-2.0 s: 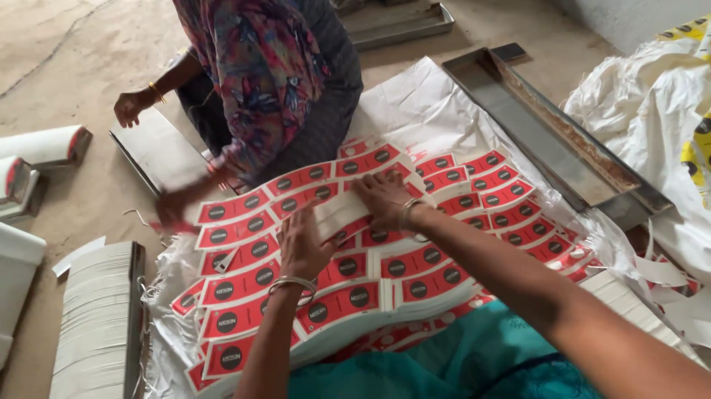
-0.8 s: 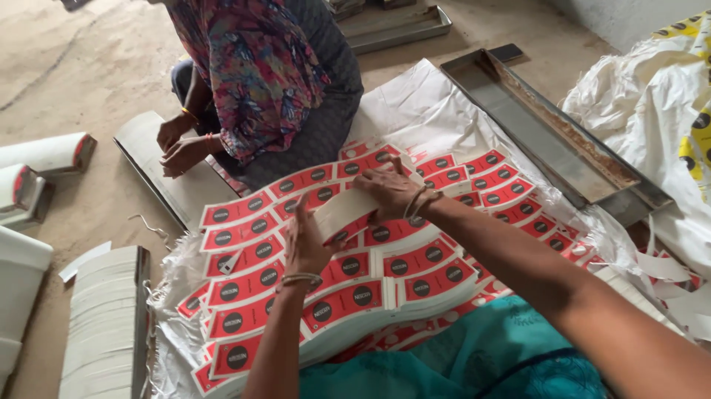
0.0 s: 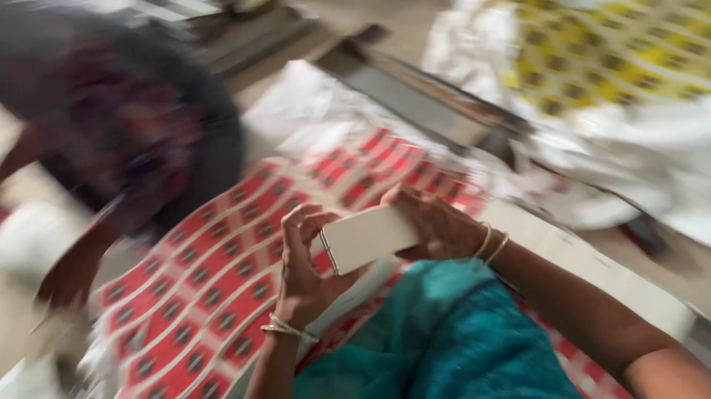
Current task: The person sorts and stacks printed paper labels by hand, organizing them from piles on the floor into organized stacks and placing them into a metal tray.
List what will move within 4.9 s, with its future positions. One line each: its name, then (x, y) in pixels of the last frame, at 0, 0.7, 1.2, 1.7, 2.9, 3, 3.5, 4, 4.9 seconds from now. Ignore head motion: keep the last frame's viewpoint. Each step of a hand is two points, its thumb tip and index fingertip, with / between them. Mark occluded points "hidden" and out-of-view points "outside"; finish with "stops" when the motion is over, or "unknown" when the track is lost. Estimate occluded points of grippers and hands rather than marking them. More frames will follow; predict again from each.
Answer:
thick stack of red-and-white labels: (368, 237) (681, 358) (690, 356) (686, 367) (703, 365) (702, 364) hidden hidden hidden
left hand: (364, 268)/(320, 210) (493, 335)/(508, 299) (507, 334)/(517, 308) (511, 339)/(520, 320) (512, 342)/(522, 322) (512, 343)/(523, 323) (512, 352)/(522, 331) (505, 340)/(513, 317) (371, 156)/(376, 155)
right hand: (395, 257)/(384, 213) (662, 361)/outside (626, 371)/(708, 369) (668, 356)/(692, 383) (617, 379)/(651, 341) (611, 373)/(642, 333) (641, 356)/(689, 347) (663, 310)/(697, 329) (405, 170)/(407, 163)

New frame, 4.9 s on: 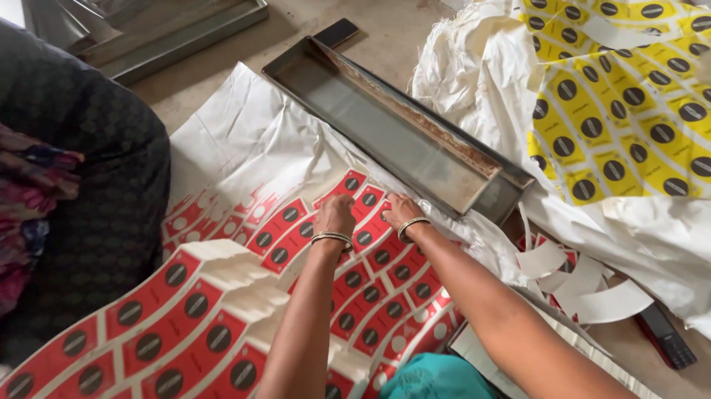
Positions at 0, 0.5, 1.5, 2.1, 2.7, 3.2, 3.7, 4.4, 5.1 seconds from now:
thin stack of red Nescafe labels: hidden hidden hidden (366, 214) (357, 209) (358, 209) (408, 267) (441, 314) outside
left hand: (347, 205)/(353, 203) (369, 185)/(372, 183) (361, 188)/(363, 187) (363, 193)/(363, 192) (363, 192)/(368, 180) (361, 190)/(366, 177) (358, 189)/(368, 168) (436, 324)/(437, 304) outside
right hand: (385, 211)/(389, 200) (372, 205)/(382, 191) (365, 207)/(373, 195) (372, 216)/(375, 221) (362, 219)/(364, 202) (369, 215)/(373, 199) (426, 266)/(433, 243) (453, 335)/(444, 318) outside

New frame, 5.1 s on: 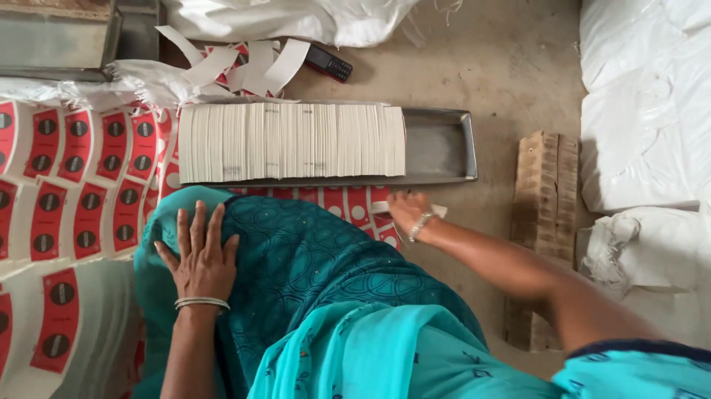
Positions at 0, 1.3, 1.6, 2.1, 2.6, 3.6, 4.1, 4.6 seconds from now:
thin stack of red Nescafe labels: (409, 209) (410, 139) (413, 139) hidden hidden hidden hidden hidden
left hand: (236, 236)/(219, 206) (237, 248)/(219, 216) (241, 248)/(224, 217) (261, 265)/(237, 234) (297, 339)/(281, 319) outside (67, 205)/(68, 184) (41, 207)/(56, 169)
right hand: (403, 213)/(397, 202) (405, 179)/(418, 139) (404, 178)/(420, 143) (399, 132)/(436, 118) (350, 122)/(372, 87) (133, 197)/(132, 183) (122, 198)/(128, 197) (105, 199)/(120, 185)

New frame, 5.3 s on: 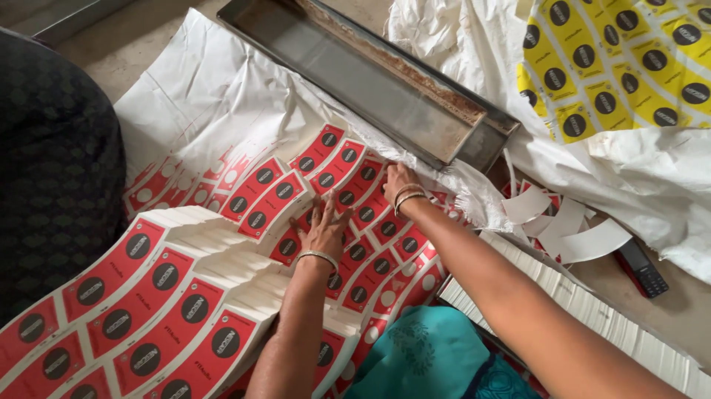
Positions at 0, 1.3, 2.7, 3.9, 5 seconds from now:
small stack of red Nescafe labels: (360, 184) (379, 185) (416, 123) stops
small stack of red Nescafe labels: hidden hidden (355, 185) (435, 125) (424, 114)
left hand: (326, 241)/(354, 209) (379, 158)/(385, 147) (361, 167)/(364, 152) (336, 175)/(361, 146) (321, 158)/(315, 146)
right hand: (384, 184)/(391, 171) (378, 196)/(375, 194) (368, 168)/(375, 156) (452, 134)/(452, 128) (343, 160)/(358, 145)

